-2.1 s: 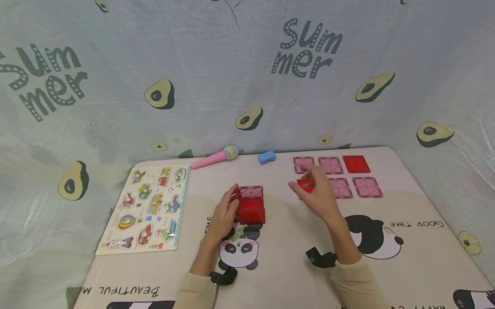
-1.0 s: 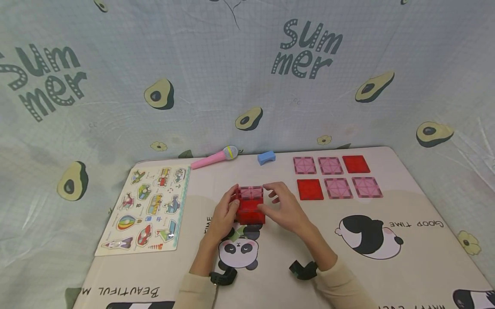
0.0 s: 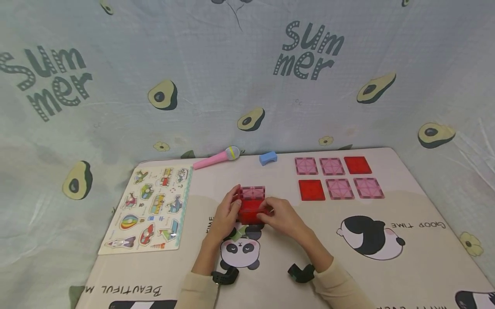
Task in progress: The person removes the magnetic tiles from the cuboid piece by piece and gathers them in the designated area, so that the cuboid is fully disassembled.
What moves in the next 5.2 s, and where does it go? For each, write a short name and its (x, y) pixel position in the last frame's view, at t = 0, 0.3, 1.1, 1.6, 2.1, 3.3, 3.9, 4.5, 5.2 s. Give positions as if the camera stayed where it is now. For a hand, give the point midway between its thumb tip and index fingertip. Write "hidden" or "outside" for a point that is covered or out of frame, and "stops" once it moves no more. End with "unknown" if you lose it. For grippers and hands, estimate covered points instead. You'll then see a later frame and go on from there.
red square magnetic tile: (251, 217) (251, 217) (265, 217) (282, 213) (297, 210) (317, 216) stops
right hand: (255, 214) (255, 214) (266, 213) (284, 208) (301, 204) (317, 205) (317, 207) (316, 207) (304, 190)

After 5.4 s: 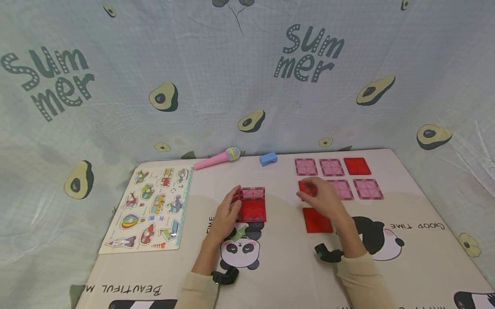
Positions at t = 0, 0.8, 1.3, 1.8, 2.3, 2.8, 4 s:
pink square magnetic tile: (253, 193) (253, 193) (252, 194) (253, 194) (253, 193) (253, 193) (257, 183)
right hand: (298, 189) (269, 187) (258, 191) (257, 192) (258, 191) (258, 190) (263, 184)

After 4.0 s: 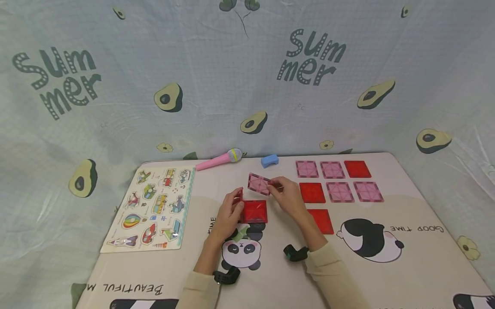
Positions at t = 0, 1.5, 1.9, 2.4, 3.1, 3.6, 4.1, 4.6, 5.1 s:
pink square magnetic tile: (259, 184) (323, 195) (340, 199) (348, 212) (349, 219) stops
right hand: (265, 185) (330, 188) (346, 192) (353, 202) (354, 211) (351, 216) (349, 210) (328, 193) (299, 187)

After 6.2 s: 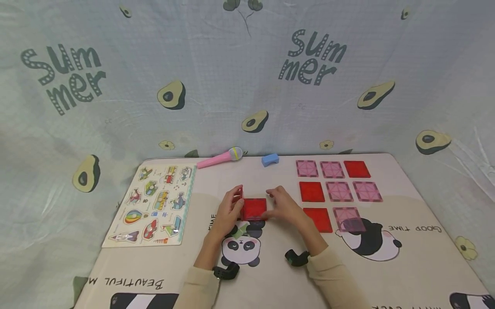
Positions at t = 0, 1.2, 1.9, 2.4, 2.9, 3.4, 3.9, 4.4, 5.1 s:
red square magnetic tile: (254, 209) (256, 209) (257, 207) (258, 206) (261, 206) (270, 202) (291, 196) (316, 196) (360, 204)
red square magnetic tile: (241, 201) (242, 203) (238, 203) (238, 207) (240, 211) (246, 211) (256, 216) (266, 223) (289, 241)
left hand: (240, 193) (240, 195) (230, 195) (230, 199) (231, 204) (235, 207) (244, 213) (253, 220) (276, 239)
right hand: (260, 204) (258, 211) (259, 207) (261, 203) (264, 200) (273, 194) (297, 189) (324, 190) (368, 198)

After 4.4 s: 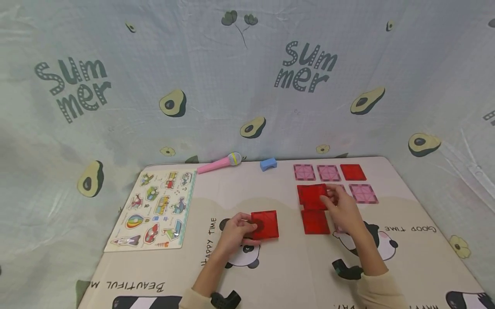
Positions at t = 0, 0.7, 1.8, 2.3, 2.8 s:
red square magnetic tile: (312, 197) (355, 205) (376, 219) stops
red square magnetic tile: (265, 225) (288, 243) (313, 255) (321, 258) (323, 258)
left hand: (252, 223) (274, 240) (299, 251) (307, 253) (308, 253)
right hand: (320, 192) (363, 199) (381, 216) stops

